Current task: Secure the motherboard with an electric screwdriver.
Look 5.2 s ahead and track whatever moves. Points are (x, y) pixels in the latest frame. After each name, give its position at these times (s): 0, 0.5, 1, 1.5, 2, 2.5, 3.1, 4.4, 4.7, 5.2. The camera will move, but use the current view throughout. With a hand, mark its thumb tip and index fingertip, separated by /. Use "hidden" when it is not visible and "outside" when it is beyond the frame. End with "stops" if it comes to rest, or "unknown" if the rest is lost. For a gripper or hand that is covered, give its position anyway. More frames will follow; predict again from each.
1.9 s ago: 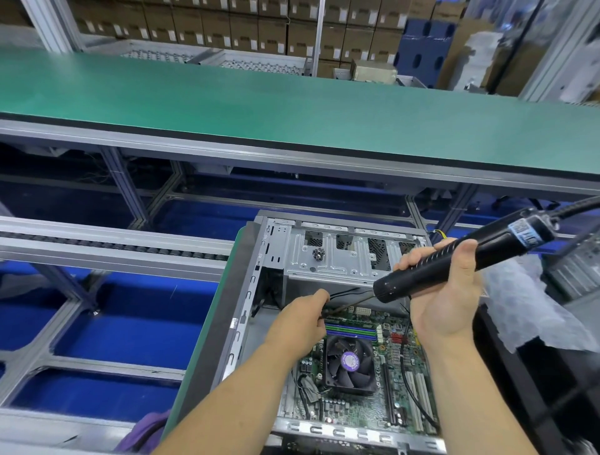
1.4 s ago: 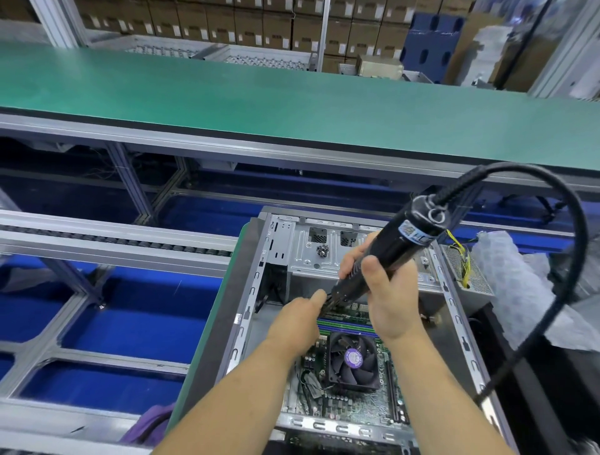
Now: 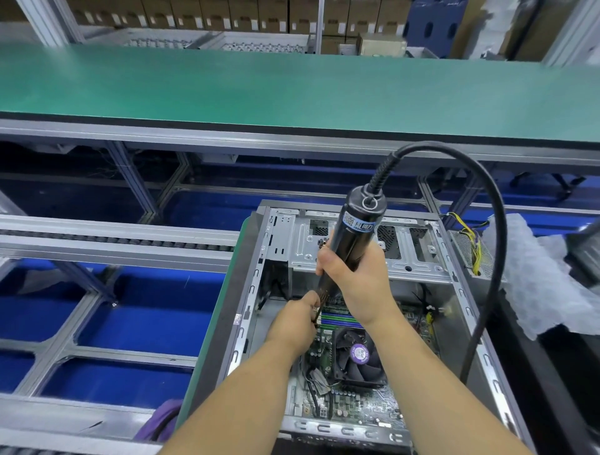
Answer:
black corded electric screwdriver: (349, 244) (348, 247) (348, 250) (368, 243) (380, 239) (381, 239) (375, 241) (367, 245) (379, 243) (360, 249)
left hand: (302, 324)/(319, 308) (299, 331)/(314, 318) (303, 327)/(309, 318) (308, 329)/(310, 323) (310, 323)/(310, 320) (311, 322)/(313, 319) (311, 321)/(313, 318) (310, 326)/(315, 324) (312, 325)/(313, 323) (308, 329)/(310, 332)
right hand: (317, 247)/(330, 255) (313, 250)/(328, 260) (314, 256)/(324, 266) (338, 241)/(332, 260) (347, 236)/(343, 241) (350, 235)/(345, 242) (344, 238)/(341, 241) (337, 248)/(335, 261) (346, 242)/(343, 249) (326, 257)/(332, 268)

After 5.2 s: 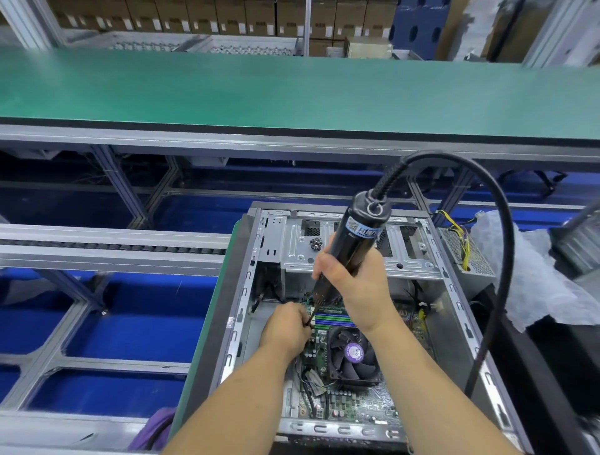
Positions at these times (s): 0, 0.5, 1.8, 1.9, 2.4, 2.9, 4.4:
black corded electric screwdriver: (352, 247) (342, 250) (327, 250) (327, 250) (328, 251) (314, 260) (322, 258)
right hand: (318, 255)/(325, 267) (308, 258)/(320, 264) (291, 259)/(310, 263) (291, 258)/(309, 263) (292, 259)/(310, 264) (280, 277)/(295, 278) (288, 270)/(301, 273)

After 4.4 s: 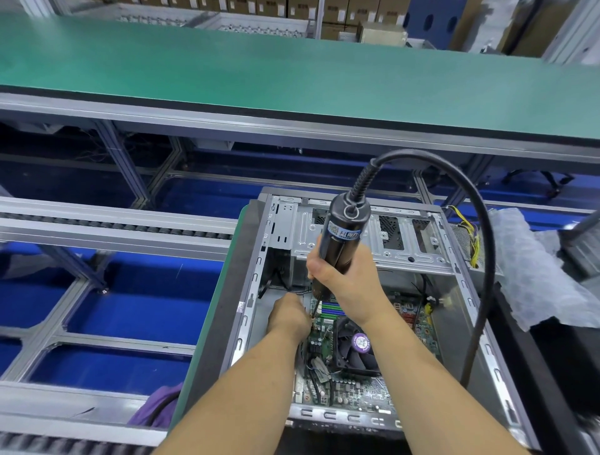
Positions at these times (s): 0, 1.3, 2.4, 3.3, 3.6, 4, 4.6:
black corded electric screwdriver: (338, 247) (356, 241) (338, 236) (346, 239) (337, 241) (343, 240) (359, 240)
right hand: (305, 257)/(314, 261) (321, 246)/(327, 257) (306, 239)/(312, 260) (312, 240)/(318, 265) (304, 245)/(312, 267) (307, 243)/(315, 265) (326, 248)/(328, 257)

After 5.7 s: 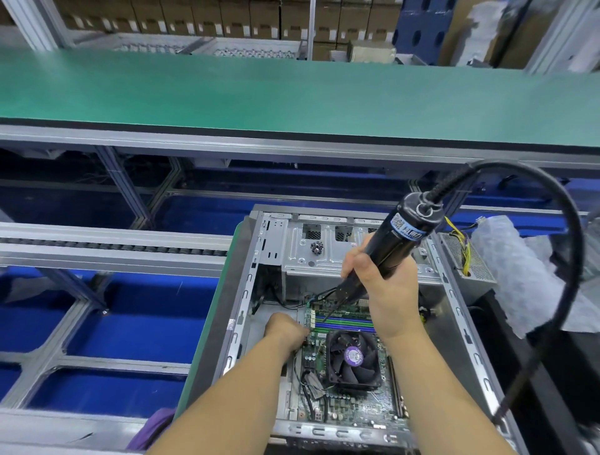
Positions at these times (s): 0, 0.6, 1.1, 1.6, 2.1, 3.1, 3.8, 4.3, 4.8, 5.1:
black corded electric screwdriver: (389, 248) (405, 254) (394, 252) (391, 248) (398, 247) stops
left hand: (301, 329)/(291, 315) (305, 335)/(298, 331) (308, 334)/(299, 332) (308, 331)/(296, 331) (304, 333)/(306, 333) (295, 330)/(306, 331) (294, 331)/(305, 326) (293, 331)/(306, 329) (297, 327)/(300, 327) (277, 328)/(292, 327)
right hand: (355, 250)/(354, 257) (372, 254)/(369, 256) (358, 254)/(357, 257) (355, 248)/(351, 262) (363, 247)/(358, 262) (369, 241)/(359, 258) (360, 242)/(360, 256) (367, 243)/(359, 255) (364, 248)/(361, 262) (372, 244)/(364, 259)

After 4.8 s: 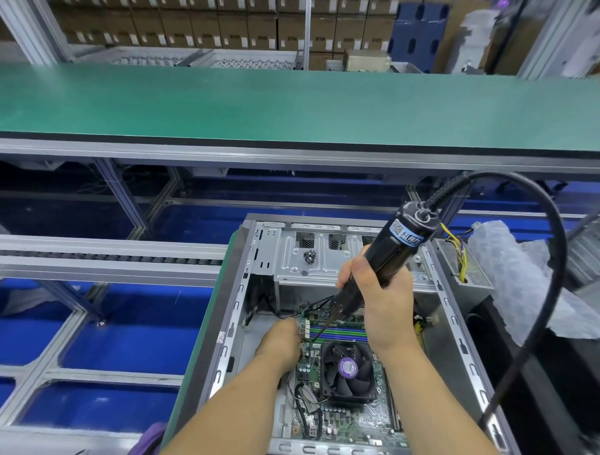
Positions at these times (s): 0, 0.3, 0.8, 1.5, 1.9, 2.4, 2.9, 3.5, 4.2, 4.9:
black corded electric screwdriver: (387, 256) (389, 254) (385, 251) (387, 246) (390, 245) (394, 246) (391, 247) (387, 242) (413, 238) (419, 241)
left hand: (291, 338)/(295, 337) (271, 339)/(286, 338) (286, 341)/(297, 343) (301, 335)/(306, 329) (278, 331)/(284, 332) (293, 337)/(295, 330) (292, 336)/(297, 328) (296, 319)/(301, 318) (307, 318)/(306, 321) (307, 319)/(306, 324)
right hand: (352, 258)/(350, 272) (359, 254)/(353, 269) (353, 250)/(348, 263) (355, 241)/(351, 252) (359, 239)/(356, 250) (362, 239)/(360, 252) (360, 241)/(357, 256) (357, 235)/(353, 252) (384, 229)/(371, 249) (390, 231)/(378, 250)

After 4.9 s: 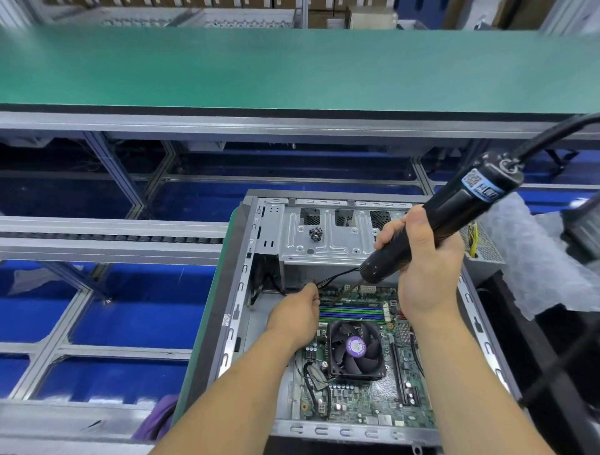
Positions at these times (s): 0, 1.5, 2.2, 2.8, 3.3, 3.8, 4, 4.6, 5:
black corded electric screwdriver: (442, 217) (406, 224) (362, 236) (345, 244) (349, 243) (349, 244) (347, 245) (320, 257) (324, 245)
left hand: (313, 297)/(312, 303) (306, 315)/(306, 313) (300, 316)/(301, 317) (302, 320)/(305, 323) (296, 322)/(304, 319) (296, 324)/(305, 319) (297, 323)/(304, 318) (291, 320)/(295, 321) (292, 323)/(290, 319)
right hand: (410, 206)/(395, 227) (367, 218)/(361, 233) (319, 248)/(326, 258) (305, 256)/(319, 259) (311, 251)/(321, 257) (310, 253)/(320, 256) (308, 255)/(319, 260) (283, 275)/(299, 275) (287, 259)/(304, 262)

